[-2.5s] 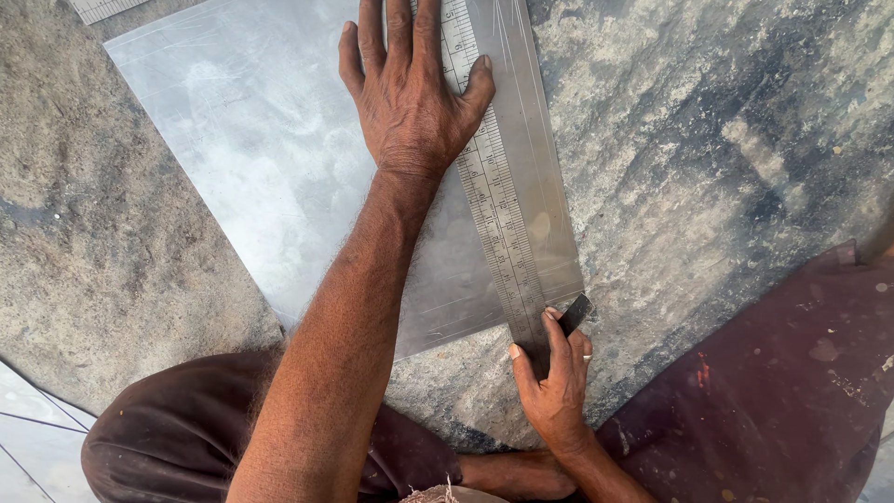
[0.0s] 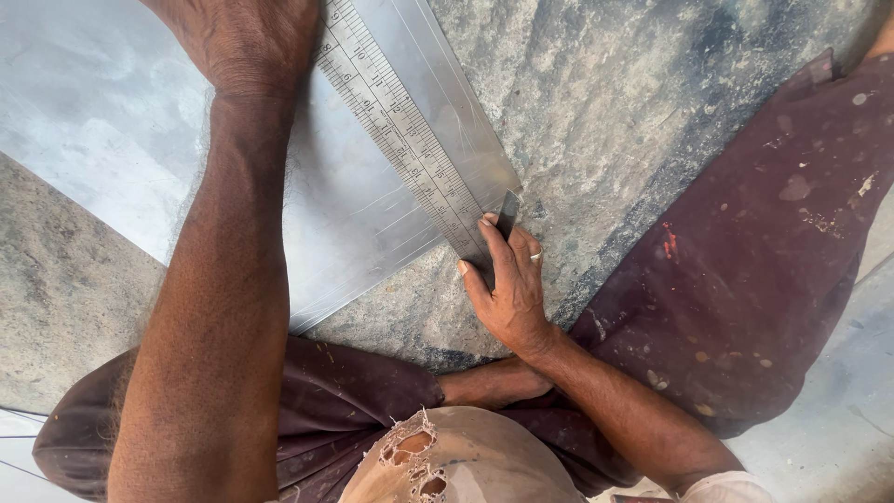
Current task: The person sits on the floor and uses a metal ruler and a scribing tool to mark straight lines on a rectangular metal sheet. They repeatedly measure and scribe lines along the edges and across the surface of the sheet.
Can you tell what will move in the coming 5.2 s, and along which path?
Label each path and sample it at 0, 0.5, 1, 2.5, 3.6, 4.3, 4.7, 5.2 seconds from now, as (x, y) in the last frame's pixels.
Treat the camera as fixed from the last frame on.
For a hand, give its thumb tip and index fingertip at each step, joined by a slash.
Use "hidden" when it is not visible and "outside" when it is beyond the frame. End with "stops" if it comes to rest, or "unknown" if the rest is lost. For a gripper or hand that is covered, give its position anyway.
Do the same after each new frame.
L-shaped steel square ruler: (366, 81) (357, 67) (380, 83) (379, 68) (339, 66) (368, 70) (382, 54) (415, 63)
scribed rectangular metal sheet: (286, 98) (286, 98) (286, 98) (286, 98) (267, 65) (294, 75) (302, 96) (349, 88)
small black scribing tool: (507, 215) (500, 211) (539, 150) (458, 108) (498, 221) (528, 204) (543, 212) (604, 216)
right hand: (464, 270)/(484, 225) (460, 263)/(480, 220) (540, 198)/(535, 166) (457, 136)/(441, 84) (456, 279)/(485, 234) (485, 266)/(515, 211) (497, 272)/(532, 221) (548, 275)/(581, 235)

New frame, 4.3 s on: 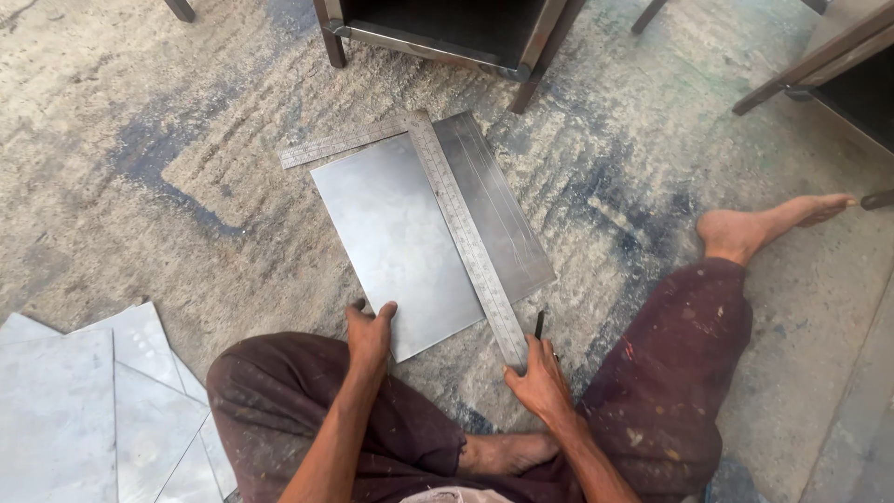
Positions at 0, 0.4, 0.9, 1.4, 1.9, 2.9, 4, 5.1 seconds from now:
L-shaped steel square ruler: (464, 235) (464, 244) (477, 258) (423, 269) (428, 276) (388, 299) (412, 289) (398, 291)
scribed rectangular metal sheet: (427, 231) (425, 241) (449, 242) (481, 204) (481, 204) (422, 190) (381, 186) (381, 186)
small black scribing tool: (539, 327) (549, 345) (591, 356) (549, 352) (567, 348) (531, 232) (554, 306) (529, 309)
left hand: (392, 303)/(361, 300) (378, 324)/(358, 336) (429, 341)/(411, 353) (333, 237)/(309, 210) (385, 197)/(373, 171) (314, 238)/(295, 211) (314, 278)/(301, 236) (290, 283)/(278, 245)
right hand: (506, 371)/(531, 334) (513, 384)/(541, 354) (553, 399)/(576, 370) (519, 398)/(539, 364) (530, 384)/(556, 356) (503, 274)/(522, 245) (537, 345)/(544, 316) (508, 346)/(517, 315)

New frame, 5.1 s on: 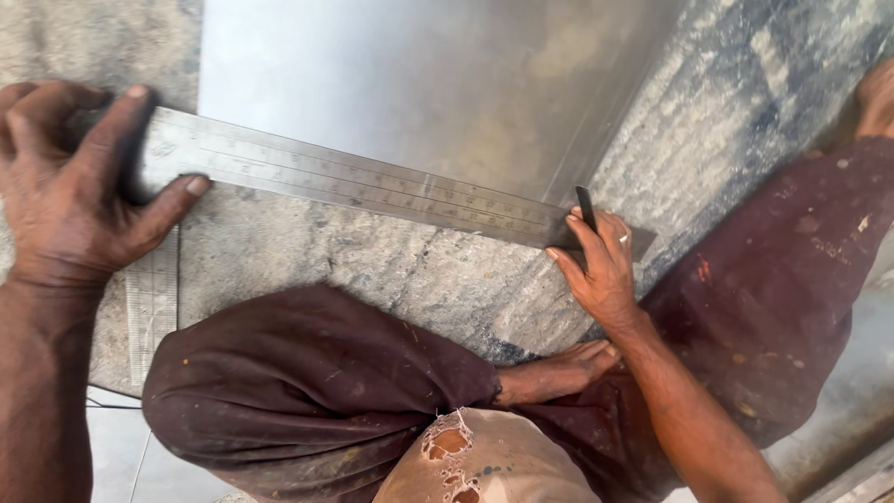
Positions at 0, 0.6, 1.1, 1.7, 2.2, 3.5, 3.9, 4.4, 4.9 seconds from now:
L-shaped steel square ruler: (398, 191) (394, 194) (390, 191) (392, 190) (410, 187) (415, 185) (410, 191) (400, 193) (404, 197)
small black scribing tool: (587, 210) (575, 214) (575, 212) (574, 211) (586, 209) (592, 205) (583, 209) (567, 214) (557, 214)
left hand: (199, 190)/(137, 114) (194, 184)/(130, 94) (194, 185)/(125, 99) (195, 186)/(127, 100) (226, 185)/(166, 97) (236, 181)/(178, 96) (217, 190)/(158, 111) (197, 186)/(138, 101) (190, 177)/(129, 98)
right hand: (548, 254)/(569, 218) (546, 255)/(562, 222) (547, 254)/(561, 223) (545, 255)/(561, 223) (557, 247)/(572, 218) (560, 247)/(576, 216) (553, 252)/(569, 221) (540, 255)/(555, 222) (537, 257)/(549, 224)

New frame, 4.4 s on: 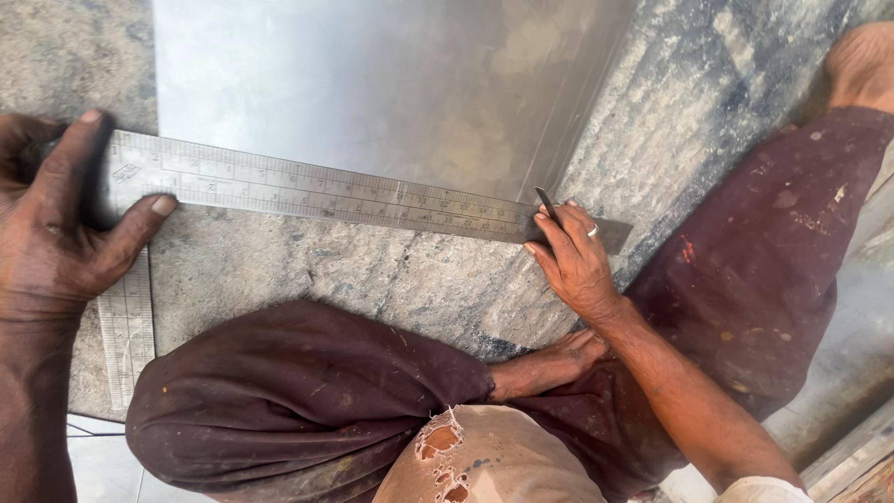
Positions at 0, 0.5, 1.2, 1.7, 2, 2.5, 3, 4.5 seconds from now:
L-shaped steel square ruler: (377, 200) (381, 204) (380, 207) (381, 208) (380, 208) (381, 207) (383, 205) (400, 193)
small black scribing tool: (548, 207) (537, 208) (530, 212) (530, 213) (532, 213) (532, 214) hidden (635, 155)
left hand: (170, 209)/(100, 130) (161, 201)/(92, 127) (158, 208)/(82, 134) (154, 206)/(81, 133) (155, 211)/(83, 134) (154, 213)/(75, 138) (141, 218)/(66, 147) (412, 196)/(295, 162)
right hand: (525, 250)/(537, 216) (521, 252)/(530, 218) (516, 253)/(526, 223) (516, 254)/(524, 224) (518, 254)/(526, 225) (519, 254)/(527, 226) (516, 251)/(524, 223) (638, 187)/(638, 156)

